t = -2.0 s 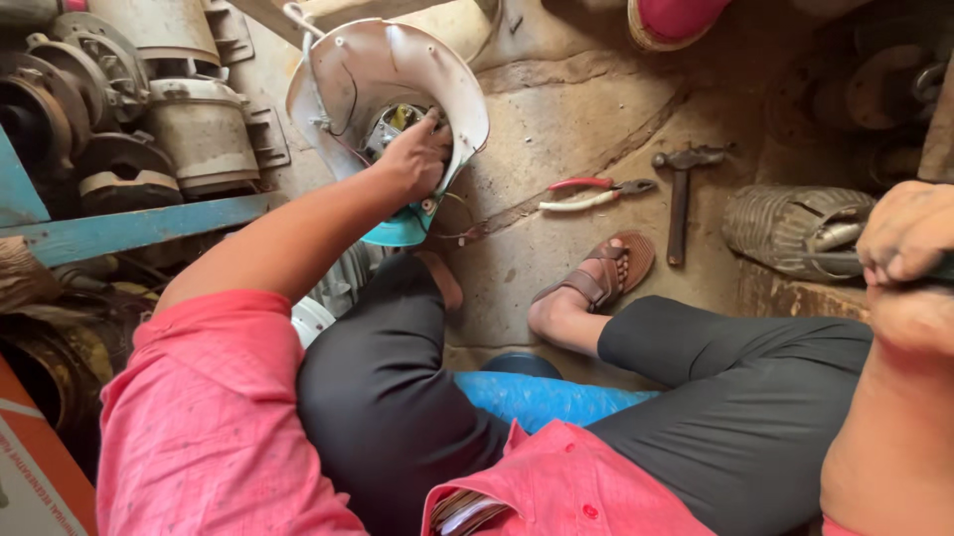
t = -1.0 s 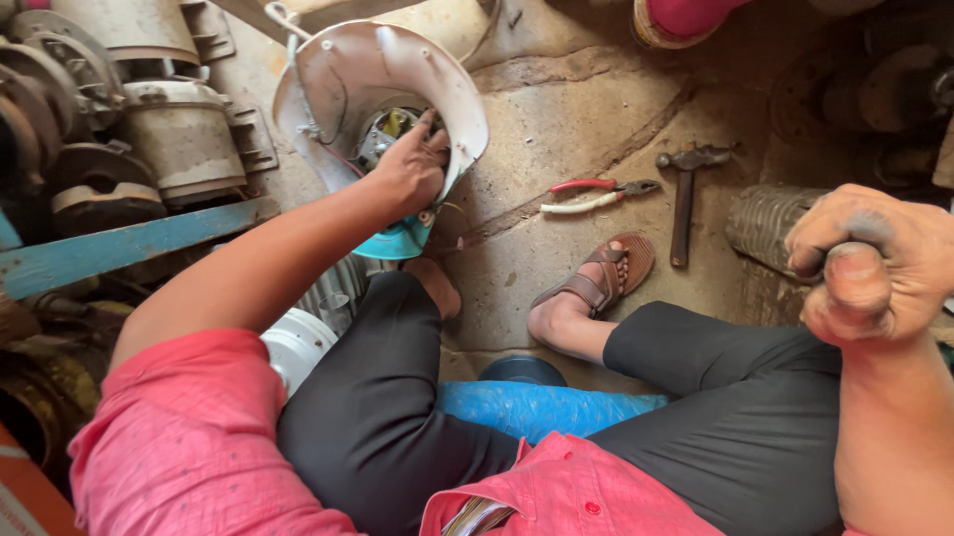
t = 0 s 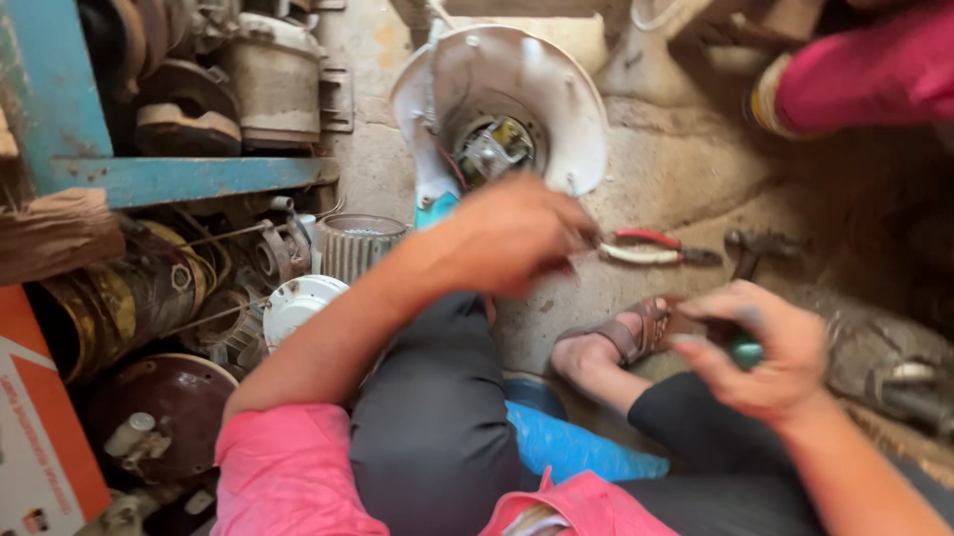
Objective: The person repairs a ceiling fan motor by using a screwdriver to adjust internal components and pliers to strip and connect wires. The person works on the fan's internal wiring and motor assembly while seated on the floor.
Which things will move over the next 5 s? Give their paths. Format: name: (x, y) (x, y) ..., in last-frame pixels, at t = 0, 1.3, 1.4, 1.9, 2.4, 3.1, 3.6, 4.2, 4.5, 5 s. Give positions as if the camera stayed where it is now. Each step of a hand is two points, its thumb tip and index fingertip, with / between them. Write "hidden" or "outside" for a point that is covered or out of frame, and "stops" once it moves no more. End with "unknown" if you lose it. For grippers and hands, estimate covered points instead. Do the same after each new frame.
white and turquoise motor housing with wires: (499, 122) (498, 101) (504, 104) (516, 140) (512, 134) (526, 130) (507, 133) (480, 138) stops
pliers with red and white handles: (659, 250) (659, 250) (659, 250) (659, 250) (659, 250) (659, 250) (659, 250) (649, 212) (621, 255) (508, 284)
green-handled screwdriver: (741, 350) (733, 232) (721, 224) hidden hidden hidden (635, 209) stops
small metal screw: hidden hidden hidden hidden hidden (450, 80) hidden hidden hidden (599, 460)
left hand: (550, 269)/(565, 252) (417, 101)/(456, 81) (431, 123)/(465, 97) (465, 153)/(477, 88) (445, 124)/(464, 99) (460, 116)/(466, 110) unknown
right hand: (686, 339)/(700, 316) (664, 129)/(657, 122) (676, 115)/(661, 111) (495, 132)/(485, 118) (496, 96)/(482, 89) (464, 86)/(455, 73) (589, 253)/(601, 234) (612, 265)/(635, 246) (621, 402)/(619, 379) (612, 472)/(609, 447)

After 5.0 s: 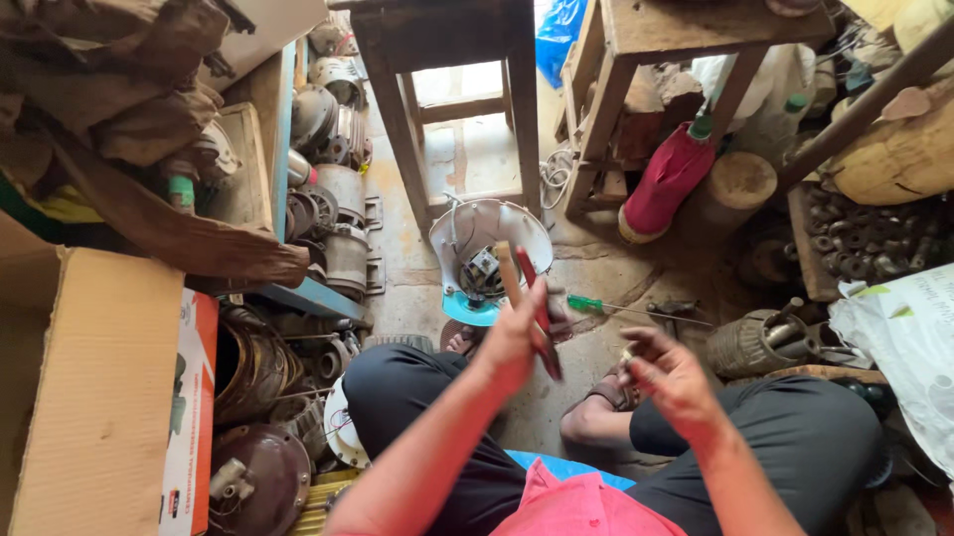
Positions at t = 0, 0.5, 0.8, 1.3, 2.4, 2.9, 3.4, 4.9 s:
white and turquoise motor housing with wires: (487, 259) (487, 259) (487, 259) (487, 259) (487, 259) (488, 227) (486, 223) (505, 230)
pliers with red and white handles: (532, 310) (474, 256) (473, 253) (471, 259) (528, 186) (518, 199) (498, 194) (648, 223)
small metal screw: (626, 356) (595, 322) (562, 292) (548, 295) hidden hidden hidden hidden
left hand: (538, 288)/(558, 295) (410, 231)/(452, 213) (388, 237)/(452, 215) (386, 241)/(450, 223) (425, 203)/(432, 207) (446, 210)/(469, 208) (452, 206)/(477, 205) (463, 219)/(477, 215)
right hand: (637, 359)/(628, 343) (604, 329)/(602, 321) (569, 301)/(572, 292) (554, 303)/(559, 292) (540, 161)/(553, 142) (521, 173)/(534, 165) (499, 168)/(511, 164) (675, 187)/(683, 185)

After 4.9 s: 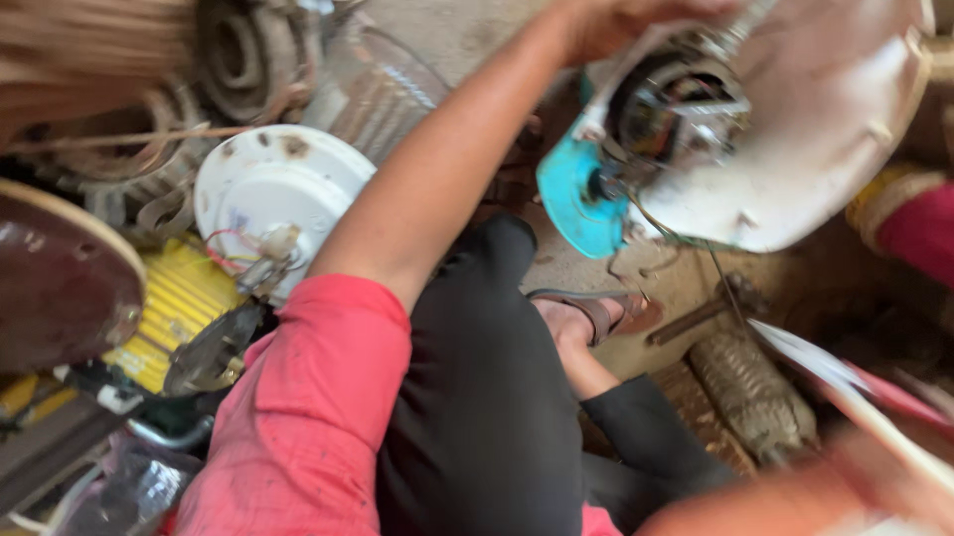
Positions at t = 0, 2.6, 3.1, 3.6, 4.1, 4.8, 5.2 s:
white and turquoise motor housing with wires: (723, 116) (739, 122) (743, 109) stops
pliers with red and white handles: (865, 390) (596, 258) stops
green-handled screwdriver: hidden hidden (936, 147) (936, 150) (932, 145) (917, 156) (908, 163)
left hand: (701, 16)/(728, 1) (690, 12)/(696, 16) outside/(718, 16) outside/(724, 11) outside/(728, 11) outside outside/(710, 12)

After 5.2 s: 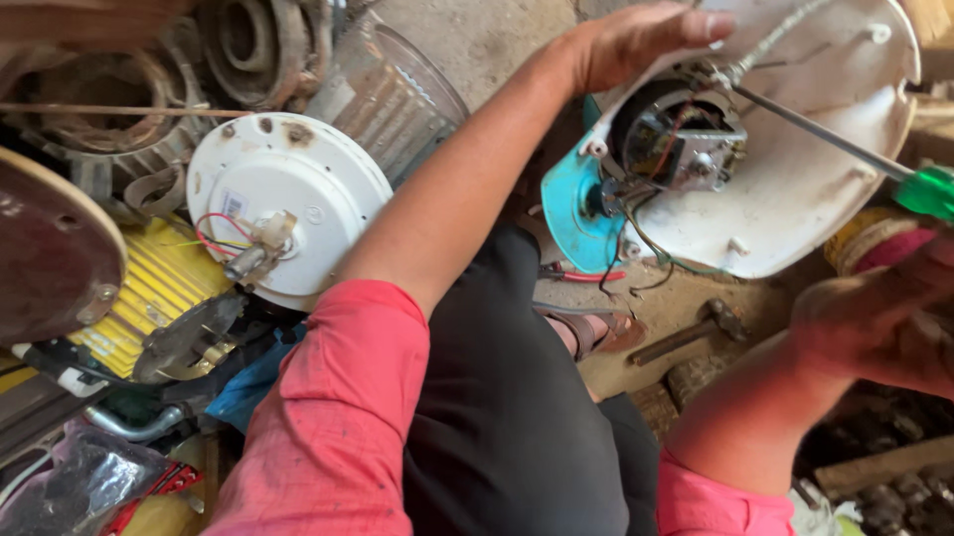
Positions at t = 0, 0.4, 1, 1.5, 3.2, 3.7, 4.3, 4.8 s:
white and turquoise motor housing with wires: (730, 141) (749, 155) (758, 152) (742, 152) (778, 304) stops
green-handled screwdriver: (882, 209) (874, 214) (873, 196) (853, 192) hidden (783, 391) stops
left hand: (712, 33)/(706, 49) (694, 39)/(710, 47) (694, 38)/(708, 57) (687, 46)/(691, 55) unknown

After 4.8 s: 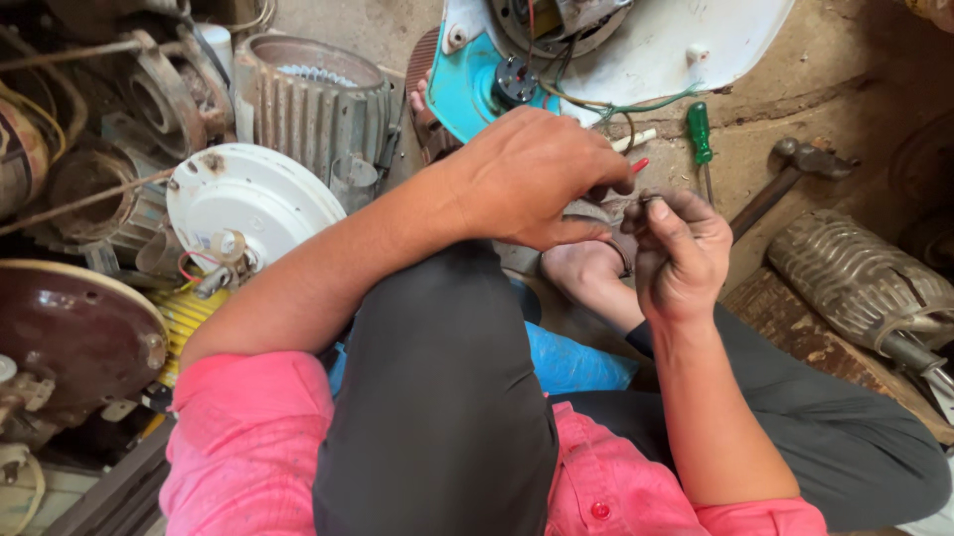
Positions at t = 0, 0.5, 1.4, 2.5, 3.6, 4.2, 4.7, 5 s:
left hand: (598, 235)/(616, 187) (606, 229)/(605, 203) (595, 231)/(609, 204) (571, 101)/(605, 74) (446, 0)/outside outside outside outside
right hand: (660, 211)/(652, 199) (658, 213)/(643, 215) (649, 202)/(639, 251) (619, 248)/(620, 235) (566, 67)/(559, 49) (577, 62)/(581, 54) (568, 69)/(563, 57) (559, 64)/(554, 61)

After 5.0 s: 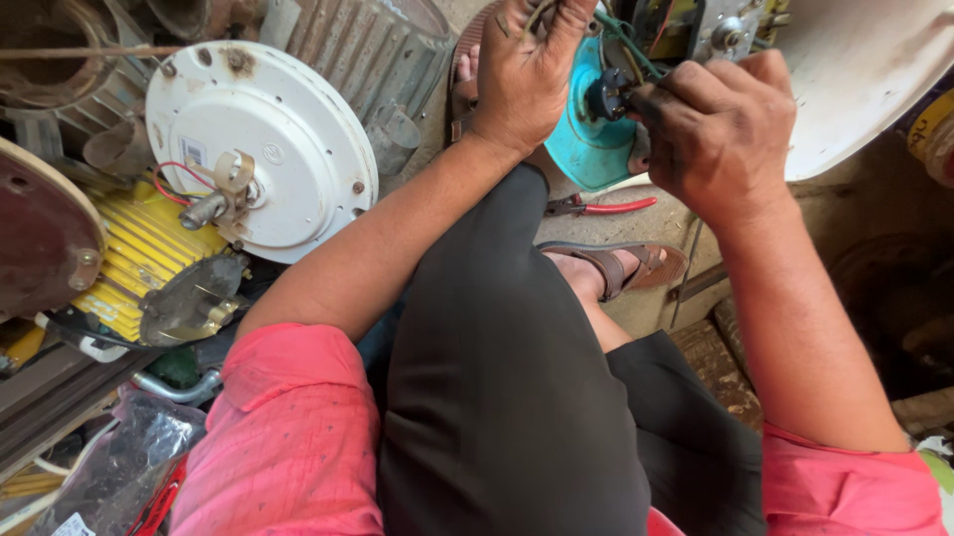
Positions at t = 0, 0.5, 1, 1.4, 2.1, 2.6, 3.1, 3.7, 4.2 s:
white and turquoise motor housing with wires: (741, 39) (760, 22) (815, 23) stops
left hand: (588, 1)/(605, 5) (580, 5)/outside (670, 189)/(740, 94) outside outside (734, 54)/outside (640, 65)/(656, 29) (614, 201)/(698, 77) (648, 169)/(646, 146)
right hand: (644, 108)/(641, 103) (696, 77)/(705, 33) (660, 93)/(696, 52) (673, 78)/(691, 62) outside (712, 64)/(752, 13) (843, 9)/(839, 13) (682, 148)/(712, 132) (688, 132)/(722, 129)

